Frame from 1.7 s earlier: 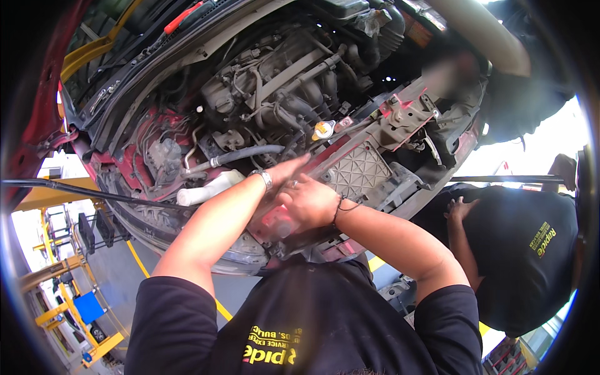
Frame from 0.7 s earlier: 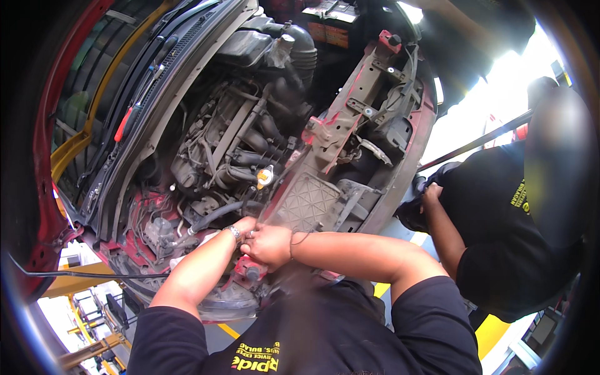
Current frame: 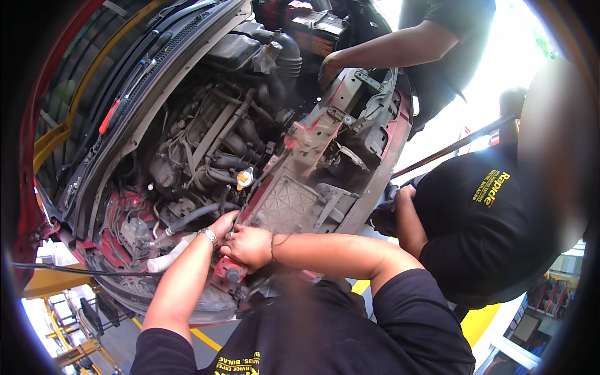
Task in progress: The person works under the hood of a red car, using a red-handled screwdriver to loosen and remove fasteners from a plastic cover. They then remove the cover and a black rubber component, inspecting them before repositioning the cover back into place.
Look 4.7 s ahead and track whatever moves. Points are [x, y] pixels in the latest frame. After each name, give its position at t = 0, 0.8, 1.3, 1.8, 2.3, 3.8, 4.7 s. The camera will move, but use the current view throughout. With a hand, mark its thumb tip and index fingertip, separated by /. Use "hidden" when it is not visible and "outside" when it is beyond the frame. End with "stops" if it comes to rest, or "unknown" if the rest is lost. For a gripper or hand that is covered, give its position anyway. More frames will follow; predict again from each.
left hand: [238, 206]/[249, 225] [239, 208]/[255, 219] [240, 199]/[250, 211] [244, 197]/[252, 218] [250, 195]/[255, 212] [238, 226]/[230, 242] [241, 231]/[232, 235]
right hand: [248, 270]/[228, 253] [237, 266]/[231, 256] [240, 262]/[230, 253] [245, 265]/[233, 255] [250, 265]/[233, 251] [256, 260]/[238, 250] [259, 257]/[240, 244]

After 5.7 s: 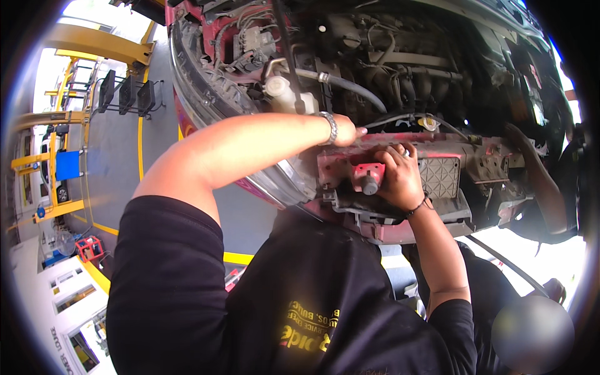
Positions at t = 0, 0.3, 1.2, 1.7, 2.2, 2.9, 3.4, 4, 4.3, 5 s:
red metal radiator support crossbar: [439, 150] [440, 152] [451, 141] [447, 136] [444, 135] [447, 127] [450, 123] [443, 110] [450, 107] [449, 93]
left hand: [367, 131]/[347, 135] [372, 129]/[347, 138] [388, 124]/[375, 115] [335, 156]/[340, 120] [337, 146]/[341, 107] [345, 124]/[345, 87] [333, 112]/[338, 74] [323, 80]/[329, 42] [313, 64]/[320, 21] [297, 71]/[297, 22]
right hand: [369, 181]/[376, 158] [374, 182]/[380, 164] [361, 160]/[373, 132] [355, 163]/[368, 127] [354, 153]/[366, 112] [461, 173]/[467, 174] [516, 204]/[515, 202] [532, 170]/[527, 169] [517, 167]/[511, 162] [516, 139]/[512, 133]

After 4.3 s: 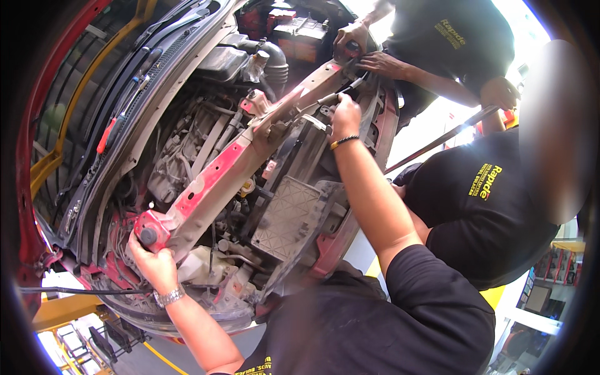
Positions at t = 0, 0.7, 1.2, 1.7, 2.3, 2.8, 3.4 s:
red metal radiator support crossbar: [253, 144] [242, 137] [253, 147] [242, 144] [226, 150] [223, 160] [218, 189]
left hand: [159, 253]/[133, 227] [160, 263]/[129, 239] [164, 253]/[140, 226] [160, 259]/[131, 235] [160, 222]/[124, 226] [164, 213]/[142, 219] [180, 206]/[151, 213]
right hand: [339, 93]/[332, 97] [308, 86]/[304, 85] [324, 94]/[323, 91] [310, 89]/[307, 86] [317, 83]/[309, 79] [318, 90]/[301, 91] [211, 169]/[212, 178]

